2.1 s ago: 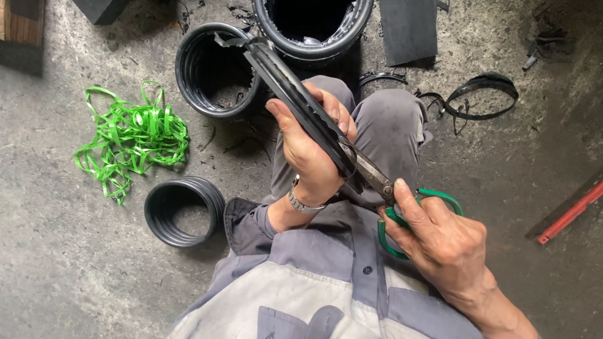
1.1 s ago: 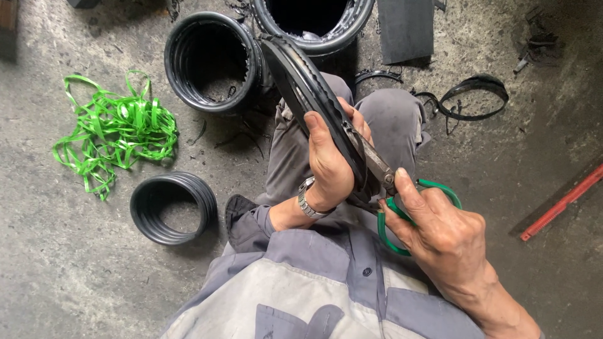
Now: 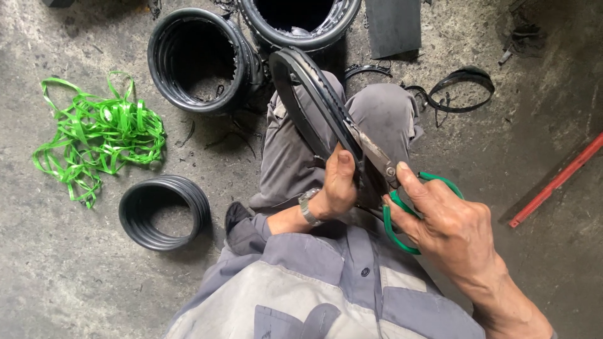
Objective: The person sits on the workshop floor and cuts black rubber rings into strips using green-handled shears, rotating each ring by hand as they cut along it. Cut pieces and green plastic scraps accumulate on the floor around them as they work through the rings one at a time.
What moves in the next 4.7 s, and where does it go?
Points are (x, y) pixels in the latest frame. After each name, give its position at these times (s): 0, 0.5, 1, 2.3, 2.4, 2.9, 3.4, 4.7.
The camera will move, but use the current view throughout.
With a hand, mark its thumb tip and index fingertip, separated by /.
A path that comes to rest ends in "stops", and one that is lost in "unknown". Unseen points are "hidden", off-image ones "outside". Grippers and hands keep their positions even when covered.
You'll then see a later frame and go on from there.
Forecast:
green-handled shears: (391, 171) (384, 185) (386, 179) (387, 175) (387, 174) (390, 172) (394, 169) (383, 182)
black rubber ring: (322, 118) (297, 116) (302, 103) (314, 108) (313, 108) (317, 111) (324, 117) (297, 113)
left hand: (339, 152)/(361, 133) (255, 116)/(321, 94) (257, 96)/(320, 89) (303, 120)/(350, 115) (306, 123)/(352, 118) (318, 132)/(360, 124) (339, 145)/(376, 150) (249, 101)/(309, 84)

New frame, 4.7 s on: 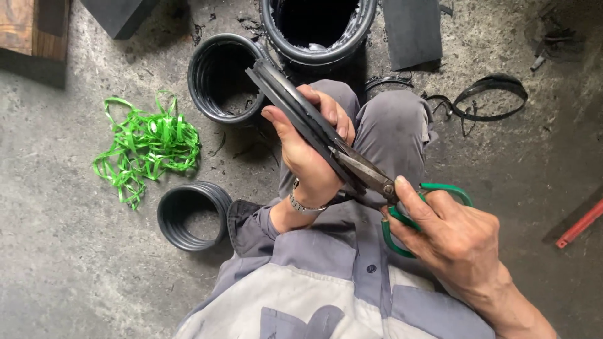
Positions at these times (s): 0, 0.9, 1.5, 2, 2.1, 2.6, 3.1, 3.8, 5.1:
green-handled shears: (389, 189) (401, 184) (402, 182) (402, 181) (402, 180) (403, 175) (440, 136) (406, 179) (415, 177)
black rubber ring: (304, 124) (322, 118) (327, 123) (331, 124) (331, 124) (336, 129) (340, 140) (324, 114) (339, 115)
left hand: (261, 115)/(316, 98) (299, 116)/(348, 107) (319, 129)/(361, 120) (326, 136)/(366, 126) (328, 138)/(368, 128) (346, 151)/(384, 148) (345, 164)/(367, 138) (304, 120)/(338, 103) (350, 144)/(374, 131)
right hand: (391, 221)/(399, 181) (403, 213)/(411, 176) (403, 214)/(410, 175) (401, 212)/(411, 173) (400, 213)/(410, 174) (403, 211)/(412, 171) (420, 171)/(444, 132) (406, 203)/(418, 169) (417, 209)/(424, 169)

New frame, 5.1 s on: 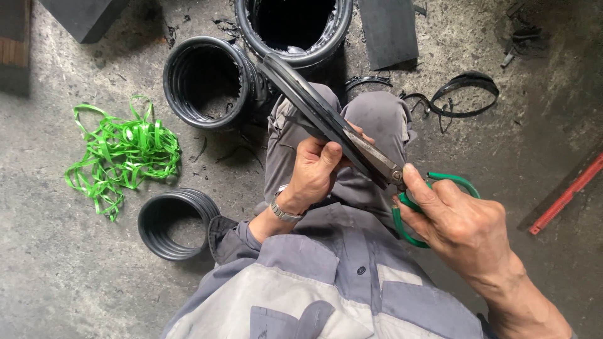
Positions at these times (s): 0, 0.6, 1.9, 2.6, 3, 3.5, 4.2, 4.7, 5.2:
green-handled shears: (398, 176) (399, 172) (393, 169) (389, 163) (399, 170) (399, 167) (400, 166) (397, 164) (393, 164)
black rubber ring: (320, 118) (327, 123) (294, 113) (300, 114) (304, 116) (312, 115) (314, 115) (315, 116) (317, 120)
left hand: (332, 146)/(356, 132) (353, 160)/(366, 155) (266, 112)/(286, 81) (286, 116)/(303, 87) (309, 127)/(321, 97) (320, 132)/(332, 102) (333, 138)/(342, 108) (338, 142)/(345, 112) (345, 155)/(352, 123)
right hand: (401, 208)/(406, 168) (407, 210)/(408, 165) (390, 195)/(404, 154) (395, 192)/(398, 153) (402, 198)/(409, 159) (406, 198)/(408, 159) (410, 197)/(411, 157) (407, 199)/(406, 156) (405, 199)/(401, 157)

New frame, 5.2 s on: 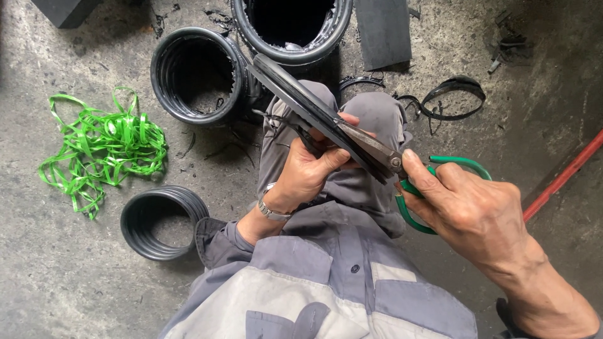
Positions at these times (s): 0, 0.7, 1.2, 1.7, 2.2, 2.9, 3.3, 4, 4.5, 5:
green-handled shears: (396, 162) (434, 109) (394, 137) (383, 155) (377, 142) (373, 144) (374, 143) (374, 141) (350, 114) (547, 18)
black rubber ring: (320, 117) (319, 120) (284, 107) (300, 107) (300, 103) (281, 96) (286, 98) (292, 103) (278, 109) (439, 7)
left hand: (348, 152)/(355, 121) (328, 151)/(338, 118) (233, 98)/(258, 68) (275, 104)/(295, 75) (277, 106)/(292, 84) (243, 91)/(249, 46) (257, 97)/(262, 54) (279, 111)/(277, 68) (284, 120)/(299, 93) (224, 155)/(237, 159)
right hand: (407, 196)/(404, 154) (420, 149)/(441, 110) (384, 165)/(398, 125) (391, 188)/(395, 145) (390, 169)/(391, 132) (377, 171)/(382, 134) (380, 173)/(384, 133) (386, 171)/(387, 128) (355, 140)/(375, 93) (488, 55)/(552, 12)

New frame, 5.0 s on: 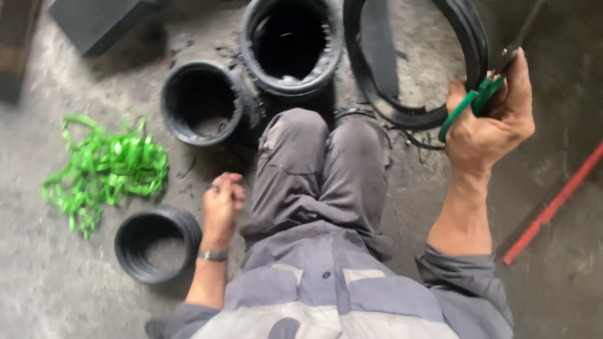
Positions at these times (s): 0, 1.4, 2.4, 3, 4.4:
green-handled shears: (504, 61) (392, 181) (355, 194) (360, 195) (375, 188)
black rubber ring: (415, 52) (283, 153) (280, 141) (282, 140) (291, 141)
left hand: (228, 177)/(240, 181) (261, 154)/(270, 116) (253, 147)/(262, 127) (265, 151)/(269, 130) (302, 168)/(303, 142)
right hand: (460, 91)/(507, 57) (374, 209)/(388, 182) (356, 219)/(363, 186) (362, 218)/(366, 186) (369, 212)/(379, 179)

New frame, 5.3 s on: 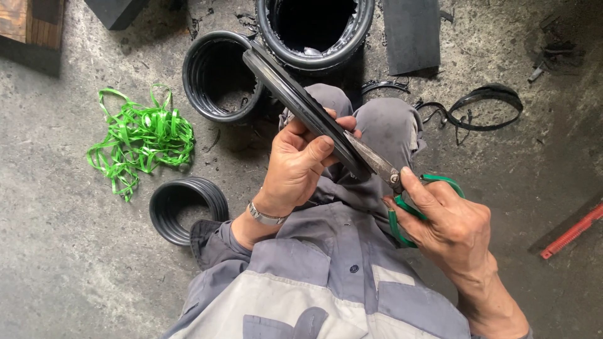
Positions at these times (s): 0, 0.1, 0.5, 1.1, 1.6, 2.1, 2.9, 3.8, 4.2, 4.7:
green-handled shears: (395, 178) (393, 175) (392, 174) (417, 160) (399, 184) (400, 186) (441, 166) (384, 175) stops
black rubber ring: (308, 111) (309, 111) (315, 114) (319, 116) (319, 116) (323, 120) (343, 125) (301, 106) stops
left hand: (325, 139)/(330, 112) (328, 142)/(334, 116) (345, 158)/(349, 131) (341, 153)/(339, 116) (321, 137)/(339, 120) (339, 152)/(355, 136) (370, 186)/(372, 137) (299, 121)/(313, 98) (306, 127)/(320, 106) (314, 135)/(325, 112)
right hand: (391, 205)/(403, 170) (390, 205)/(403, 169) (390, 202)/(402, 166) (399, 189)/(424, 151) (394, 212)/(410, 176) (394, 215)/(409, 177) (416, 186)/(437, 154) (379, 202)/(394, 165) stops

